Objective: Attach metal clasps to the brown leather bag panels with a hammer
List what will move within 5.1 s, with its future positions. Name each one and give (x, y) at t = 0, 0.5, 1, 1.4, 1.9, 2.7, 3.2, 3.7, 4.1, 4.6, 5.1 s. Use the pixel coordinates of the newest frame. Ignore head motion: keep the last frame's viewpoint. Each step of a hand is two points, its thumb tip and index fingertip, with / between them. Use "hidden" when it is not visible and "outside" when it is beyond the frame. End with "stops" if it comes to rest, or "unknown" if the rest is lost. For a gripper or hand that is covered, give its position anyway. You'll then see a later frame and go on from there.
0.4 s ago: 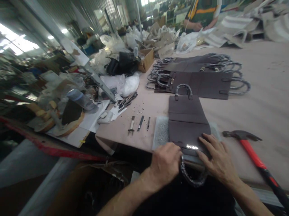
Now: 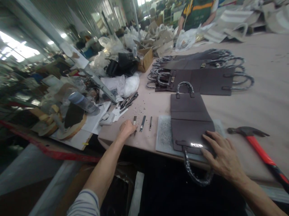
two-pronged metal punch: (135, 123) (139, 120) (168, 134) (165, 136) (168, 141) (165, 138) (165, 138) (167, 139) (168, 140) (169, 144) (176, 140)
red and black claw hammer: (264, 156) (264, 156) (264, 156) (264, 156) (264, 156) (264, 156) (264, 156) (264, 156) (264, 156) (264, 156) (269, 163)
left hand: (137, 125)/(133, 126) (144, 124)/(140, 124) (176, 138)/(172, 135) (173, 139)/(170, 137) (174, 143)/(173, 140) (172, 140)/(170, 138) (172, 140)/(171, 138) (175, 142)/(176, 140) (176, 142)/(177, 141) (176, 144)/(178, 142) (180, 142)/(182, 141)
right hand: (204, 147)/(203, 136) (204, 149)/(203, 137) (187, 147)/(185, 139) (187, 147)/(184, 137) (187, 147)/(184, 137) (189, 155)/(181, 149) (186, 155)/(178, 147) (187, 158)/(179, 149) (186, 159)/(179, 149) (224, 156)/(218, 147) (266, 162)/(272, 160)

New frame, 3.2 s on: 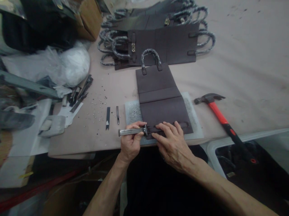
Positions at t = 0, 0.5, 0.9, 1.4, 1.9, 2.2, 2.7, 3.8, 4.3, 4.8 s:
brown leather bag panel with handles: (161, 98) (161, 98) (161, 97) (163, 99) (163, 99) (163, 99) (163, 99) (163, 99) (163, 100) (166, 101)
two-pronged metal punch: (133, 131) (137, 133) (139, 134) (142, 139) (149, 133) (150, 132) (150, 134) (154, 134) (145, 131) (134, 124)
red and black claw hammer: (224, 122) (224, 122) (224, 122) (224, 122) (223, 121) (229, 125) (214, 157) (222, 121) stops
left hand: (142, 131)/(140, 130) (145, 132)/(146, 130) (147, 132)/(147, 131) (147, 134)/(149, 132) (151, 131)/(153, 130) (152, 132)/(154, 130) (152, 131)/(156, 130) (153, 132)/(155, 128) (151, 131)/(152, 129) (145, 122)/(140, 119)
right hand: (160, 141)/(151, 135) (160, 144)/(152, 136) (160, 145)/(152, 137) (194, 134)/(189, 126) (223, 122)/(226, 117) (225, 119)/(223, 125) (245, 172)/(241, 173) (201, 120)/(199, 108) (186, 130)/(183, 120) (189, 132)/(191, 125)

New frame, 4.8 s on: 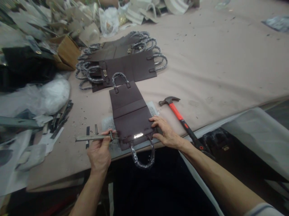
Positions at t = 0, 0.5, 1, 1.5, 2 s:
two-pronged metal punch: (96, 137) (139, 133) (139, 136) (140, 136) (141, 136)
left hand: (111, 133)/(109, 132) (146, 131)/(146, 129) (148, 133)/(147, 131) stops
right hand: (154, 134)/(153, 129) (158, 136)/(155, 135) stops

